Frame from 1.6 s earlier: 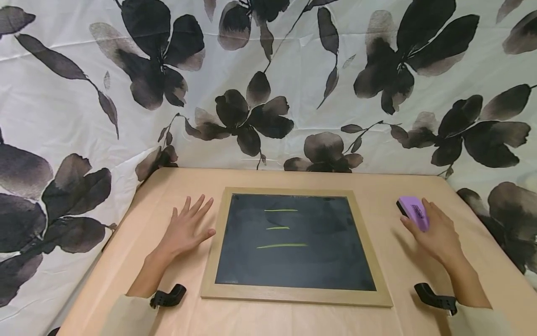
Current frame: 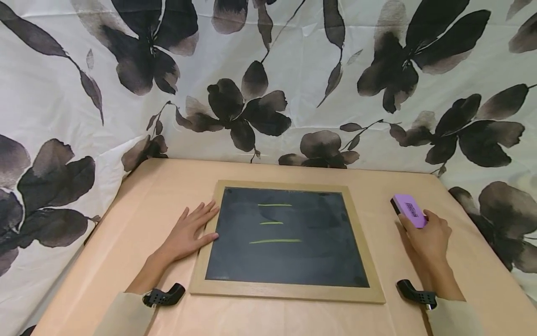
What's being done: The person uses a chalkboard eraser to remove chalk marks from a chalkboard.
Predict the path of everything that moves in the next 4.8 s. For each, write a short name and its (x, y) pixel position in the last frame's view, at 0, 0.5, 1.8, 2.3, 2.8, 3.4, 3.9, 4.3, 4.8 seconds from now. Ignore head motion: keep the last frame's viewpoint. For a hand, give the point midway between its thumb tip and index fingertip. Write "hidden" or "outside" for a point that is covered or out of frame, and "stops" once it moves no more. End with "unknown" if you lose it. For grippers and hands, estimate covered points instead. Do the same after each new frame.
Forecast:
purple chalkboard eraser: (409, 211) (408, 210) (346, 197) (337, 197) (330, 196) (319, 196) (305, 197) (301, 197) (291, 195)
right hand: (422, 215) (419, 215) (357, 201) (345, 200) (340, 199) (328, 199) (313, 200) (309, 200) (299, 199)

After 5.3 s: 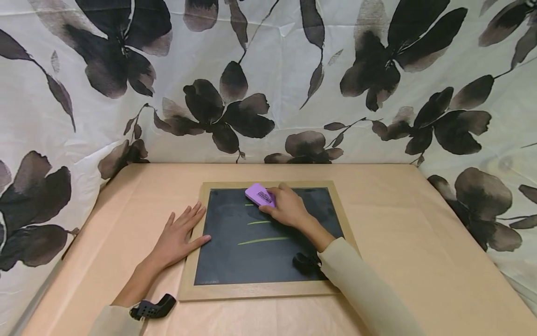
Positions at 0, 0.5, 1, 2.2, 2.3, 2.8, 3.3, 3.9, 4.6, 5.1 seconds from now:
purple chalkboard eraser: (261, 197) (242, 198) (229, 202) (288, 197) (288, 197) (267, 197) (225, 202) (228, 204) (277, 197) (307, 202)
right hand: (269, 199) (250, 200) (240, 204) (296, 200) (296, 200) (277, 199) (236, 203) (240, 206) (288, 200) (316, 206)

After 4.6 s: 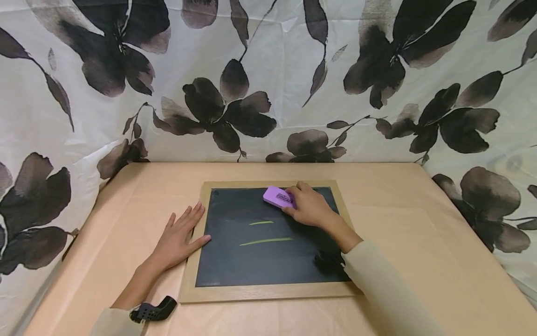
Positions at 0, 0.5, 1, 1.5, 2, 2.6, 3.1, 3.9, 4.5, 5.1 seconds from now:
purple chalkboard eraser: (279, 198) (310, 203) (306, 207) (295, 208) (282, 208) (254, 210) (231, 214) (272, 207) (296, 208) (267, 209)
right hand: (291, 201) (319, 207) (315, 211) (302, 210) (289, 211) (262, 216) (239, 219) (279, 210) (303, 213) (274, 214)

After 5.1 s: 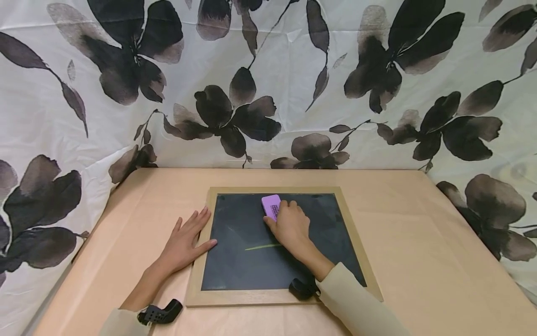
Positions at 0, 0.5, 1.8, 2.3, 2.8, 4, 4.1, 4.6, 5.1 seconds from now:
purple chalkboard eraser: (273, 209) (241, 214) (322, 228) (328, 233) (325, 234) (269, 234) (262, 233) (239, 245) (285, 235)
right hand: (280, 214) (248, 217) (330, 229) (337, 235) (334, 238) (276, 241) (268, 241) (247, 250) (292, 240)

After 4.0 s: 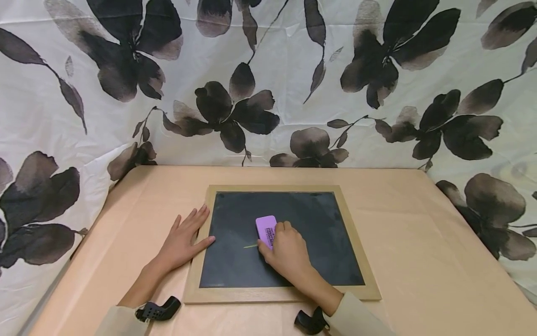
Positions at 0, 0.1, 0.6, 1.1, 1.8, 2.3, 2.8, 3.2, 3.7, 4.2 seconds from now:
purple chalkboard eraser: (268, 232) (260, 232) (237, 243) (283, 234) (323, 232) (268, 232) (238, 244) (252, 252) (306, 224) (374, 205)
right hand: (274, 239) (266, 239) (245, 248) (291, 238) (330, 238) (275, 239) (246, 249) (260, 255) (313, 227) (382, 203)

